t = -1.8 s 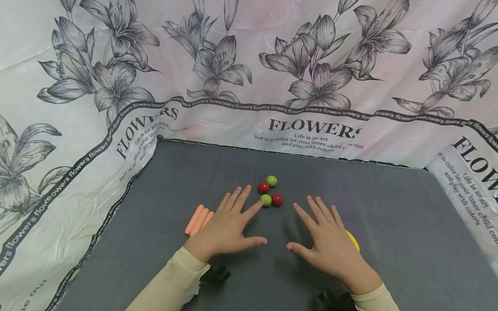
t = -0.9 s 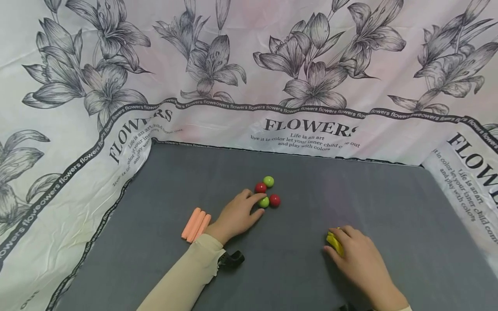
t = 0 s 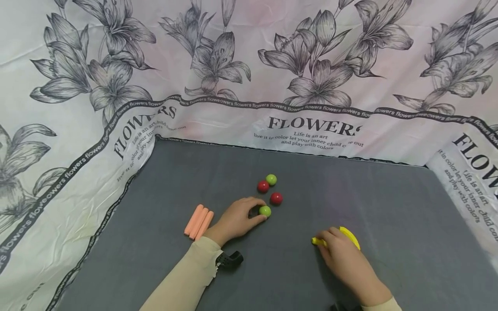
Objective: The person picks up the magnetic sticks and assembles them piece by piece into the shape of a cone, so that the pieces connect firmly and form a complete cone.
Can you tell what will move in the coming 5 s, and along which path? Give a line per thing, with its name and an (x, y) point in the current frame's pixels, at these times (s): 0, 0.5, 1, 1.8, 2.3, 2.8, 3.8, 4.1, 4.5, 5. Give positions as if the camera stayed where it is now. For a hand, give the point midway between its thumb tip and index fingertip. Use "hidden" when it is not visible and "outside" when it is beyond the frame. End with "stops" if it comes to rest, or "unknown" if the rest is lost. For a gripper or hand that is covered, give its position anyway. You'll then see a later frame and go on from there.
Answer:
green magnetic ball: (265, 212) (265, 215) (265, 218) (267, 224) (267, 224) (268, 227) (276, 239) stops
yellow curved magnetic stick: (319, 242) (295, 228) (284, 221) (281, 221) (285, 221) (284, 217) (277, 217) (272, 216) (266, 216) (263, 216)
yellow curved magnetic stick: hidden (343, 240) (343, 240) (343, 240) (341, 236) (338, 232) (312, 235) (305, 244) (294, 236) (293, 239)
left hand: (271, 211) (270, 215) (269, 217) (273, 222) (273, 223) (275, 229) (279, 240) (280, 242) stops
right hand: (318, 243) (295, 230) (285, 221) (280, 220) (300, 220) (333, 229) (310, 233) (302, 230) (302, 227) (299, 230)

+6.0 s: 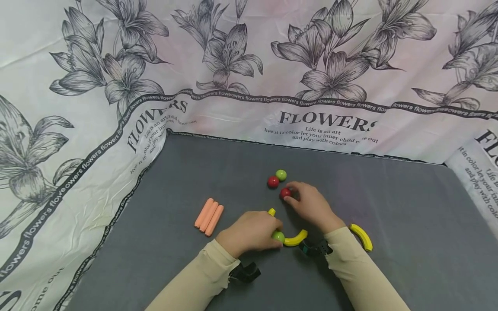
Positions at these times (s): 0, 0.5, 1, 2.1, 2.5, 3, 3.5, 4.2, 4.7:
green magnetic ball: (279, 238) (278, 238) (277, 238) (270, 233) stops
red magnetic ball: (286, 194) (282, 206) (284, 206) (276, 205) stops
yellow curved magnetic stick: (363, 236) (363, 236) (363, 236) (356, 227) (358, 230) (324, 220) (305, 211) (291, 207) (292, 207)
left hand: (283, 240) (283, 241) (280, 241) (275, 234) (274, 234) (274, 234) (274, 234) (273, 236) (270, 236)
right hand: (288, 193) (285, 206) (287, 207) (345, 220) (355, 229) (325, 220) (307, 212) (295, 207) (280, 184)

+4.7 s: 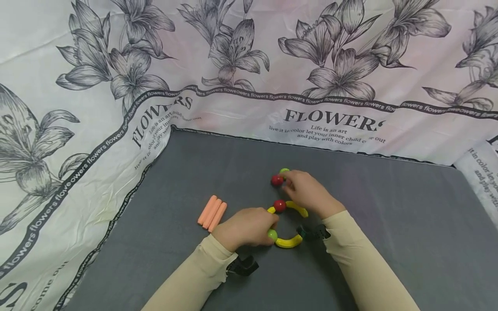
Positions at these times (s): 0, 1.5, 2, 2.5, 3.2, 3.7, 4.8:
red magnetic ball: (277, 181) (309, 213) (308, 221) (305, 220) (305, 220) (305, 220) (304, 225)
yellow curved magnetic stick: (289, 243) (289, 243) (289, 243) (289, 243) (289, 243) (289, 243) (298, 237)
left hand: (274, 235) (273, 236) (273, 236) (278, 237) (293, 202) (292, 203) (295, 238)
right hand: (284, 183) (311, 213) (309, 221) (307, 218) (306, 218) (307, 222) (305, 227)

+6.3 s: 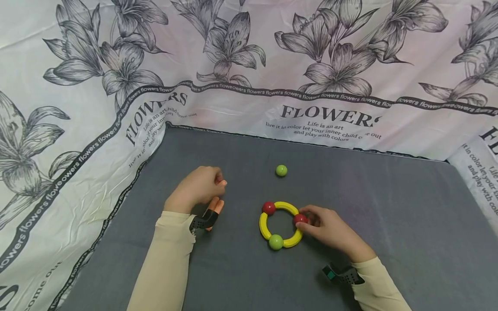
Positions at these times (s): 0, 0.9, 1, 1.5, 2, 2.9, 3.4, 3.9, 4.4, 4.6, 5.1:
green magnetic ball: (275, 242) (271, 243) (271, 243) (267, 243) (264, 244) (264, 238) (265, 235) (263, 232) (263, 231) (264, 225) (270, 206)
red magnetic ball: (268, 208) (272, 210) (272, 210) (272, 210) (276, 212) (285, 213) (289, 213) (292, 216) (292, 216) (295, 216) (304, 214)
red magnetic ball: (300, 220) (300, 225) (300, 225) (298, 231) (298, 240) (299, 246) (300, 248) (294, 253) (295, 253) (292, 251) (282, 239)
yellow curved magnetic stick: (263, 226) (264, 226) (263, 226) (262, 225) (263, 224) (270, 220) (272, 217) (283, 214) (273, 216) (275, 212) (290, 204)
yellow curved magnetic stick: (293, 241) (290, 244) (290, 244) (287, 248) (282, 253) (281, 252) (280, 252) (274, 251) (274, 251) (273, 247) (268, 226)
yellow curved magnetic stick: (287, 206) (289, 210) (289, 211) (291, 214) (291, 217) (297, 222) (301, 226) (302, 236) (302, 238) (302, 237) (297, 236)
peach straight magnetic stick: (223, 183) (274, 201) (274, 201) (277, 203) (281, 207) (290, 209) (294, 210) (295, 217) (295, 216) (297, 213) (302, 208)
peach straight magnetic stick: (213, 204) (213, 204) (213, 204) (213, 204) (214, 205) (250, 196) (278, 219) (276, 221) (273, 223) (274, 218) (279, 200)
peach straight magnetic stick: (217, 210) (217, 210) (217, 210) (217, 210) (217, 210) (217, 210) (217, 210) (217, 210) (217, 210) (219, 210) (243, 205)
left hand: (227, 188) (277, 203) (277, 203) (232, 195) (216, 201) (260, 194) (283, 220) (277, 222) (228, 205) (224, 209) (251, 203)
right hand: (299, 219) (299, 226) (299, 227) (301, 234) (296, 219) (298, 219) (302, 221) (303, 226) (295, 218) (297, 217) (304, 215)

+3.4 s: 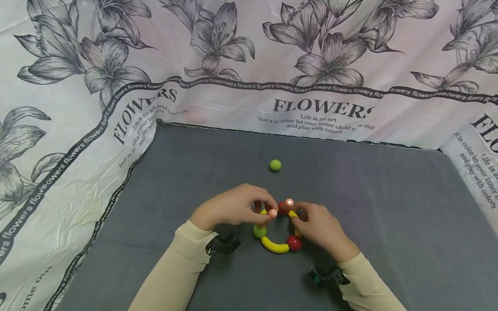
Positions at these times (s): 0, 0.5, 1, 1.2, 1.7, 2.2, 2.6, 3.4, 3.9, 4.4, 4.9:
green magnetic ball: (259, 231) (258, 228) (257, 227) (258, 221) (264, 202) hidden hidden (263, 202) stops
green magnetic ball: (275, 165) (275, 165) (275, 165) (275, 165) (275, 165) (275, 165) (275, 165) (275, 165) (276, 165) (266, 174) (277, 182)
red magnetic ball: (283, 208) (286, 211) (286, 211) (289, 211) (298, 209) (297, 211) (297, 211) (297, 211) (298, 209) hidden hidden
red magnetic ball: (294, 243) (289, 248) (289, 248) (287, 246) (277, 234) stops
yellow curved magnetic stick: (264, 213) (275, 209) (266, 212) (268, 208) (283, 199) stops
yellow curved magnetic stick: (275, 247) (269, 247) (269, 246) (267, 243) (262, 222) (264, 228) (265, 229) (260, 221) stops
yellow curved magnetic stick: (295, 221) (297, 231) (296, 232) (296, 232) (292, 231) (289, 231) (288, 231) (290, 230) stops
peach straight magnetic stick: (269, 216) (268, 217) (267, 219) (267, 214) (272, 196) (276, 192) (276, 192) (272, 196) stops
peach straight magnetic stick: (208, 210) (208, 210) (208, 210) (210, 208) (234, 203) (278, 217) (281, 220) stops
left hand: (277, 215) (271, 218) (221, 202) (217, 206) (245, 199) (282, 215) (286, 219) (267, 182) (284, 166) (275, 174) (283, 183)

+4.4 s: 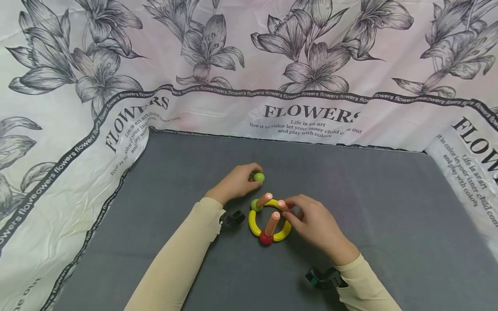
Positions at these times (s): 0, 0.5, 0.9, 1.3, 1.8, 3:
green magnetic ball: (258, 178) (268, 185) (273, 195) (276, 201) stops
left hand: (267, 178) (273, 186) (278, 196) (283, 205) stops
right hand: (285, 210) (285, 210) (286, 211) (286, 212) (286, 211) (295, 206)

